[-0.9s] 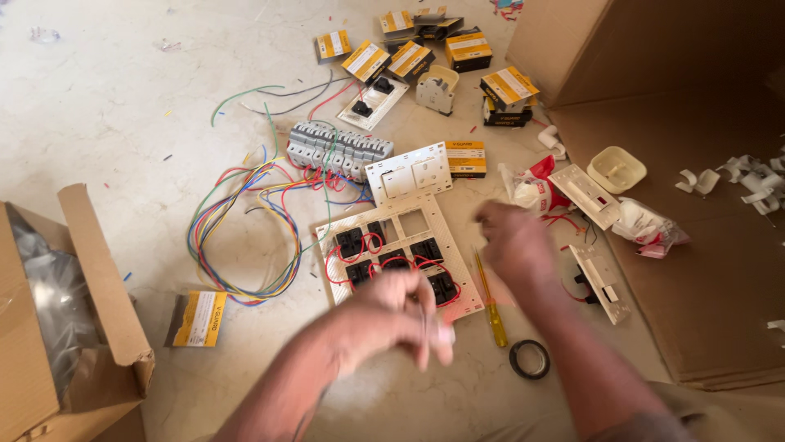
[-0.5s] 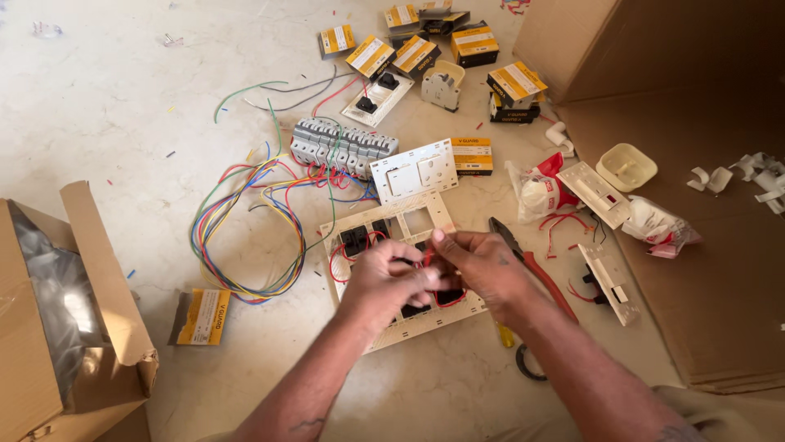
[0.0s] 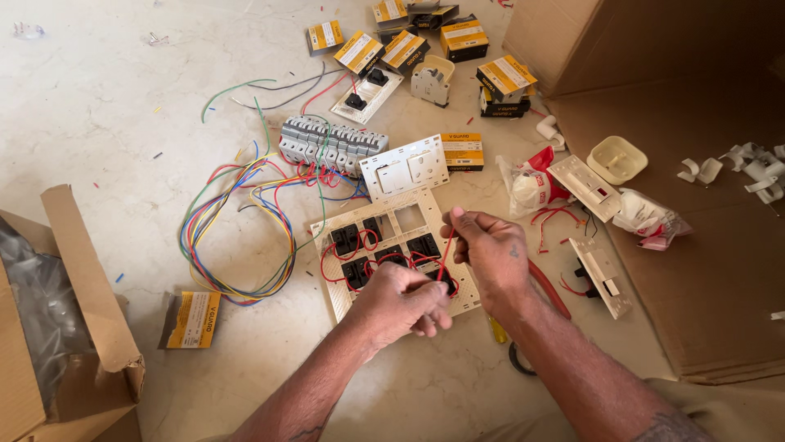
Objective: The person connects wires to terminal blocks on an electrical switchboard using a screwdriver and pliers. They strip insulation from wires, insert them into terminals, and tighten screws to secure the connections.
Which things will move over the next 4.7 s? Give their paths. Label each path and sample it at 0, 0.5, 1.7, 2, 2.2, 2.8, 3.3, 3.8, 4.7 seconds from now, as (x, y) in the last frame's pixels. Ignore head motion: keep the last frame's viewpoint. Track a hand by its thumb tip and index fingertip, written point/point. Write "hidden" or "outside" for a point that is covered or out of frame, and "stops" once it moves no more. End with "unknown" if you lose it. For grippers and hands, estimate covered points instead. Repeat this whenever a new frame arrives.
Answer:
short red wire: (444, 259) (446, 255) (384, 294) (387, 289) (386, 295) (388, 296) (390, 297) (387, 311) (392, 306)
short red wire: hidden hidden (456, 231) (416, 273) (417, 268) (417, 269) (418, 268) (429, 260) (428, 276)
left hand: (443, 289)/(445, 307) (440, 294)/(441, 313) (385, 245)/(395, 258) (399, 233)/(412, 258) (408, 253)/(414, 257) (410, 253)/(412, 247) (413, 252)/(412, 249) (423, 260)/(429, 256) (418, 254)/(422, 253)
right hand: (456, 210)/(445, 218) (536, 170)/(523, 176) (467, 199)/(467, 202) (412, 260)/(412, 252) (432, 257)/(434, 239) (430, 258)/(428, 249) (430, 254)/(429, 246) (438, 256)/(440, 267) (428, 258)/(433, 259)

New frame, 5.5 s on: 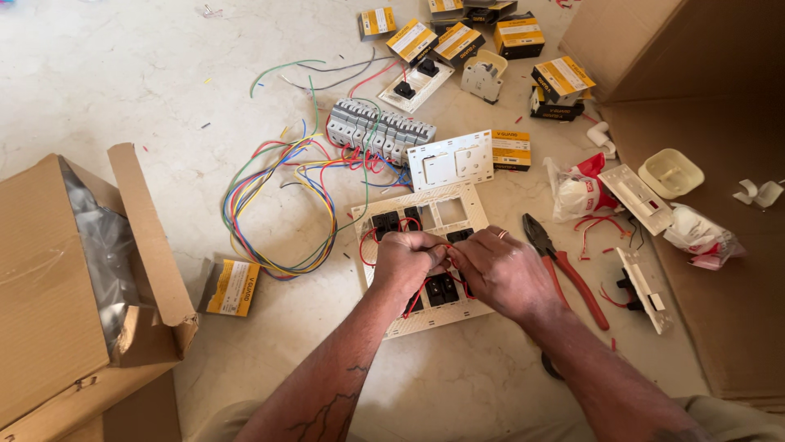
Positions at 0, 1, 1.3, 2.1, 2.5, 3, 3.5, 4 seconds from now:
red-handled pliers: (556, 262) (556, 262) (556, 262) (556, 262) (556, 262) (556, 262) (551, 264) (547, 247)
right hand: (456, 256)/(461, 253) (465, 247)/(463, 259) (471, 252)/(473, 254) (464, 249)/(461, 259) (464, 248)/(466, 237) (463, 250)/(469, 268) (539, 296)/(567, 276) (544, 268)/(548, 270)

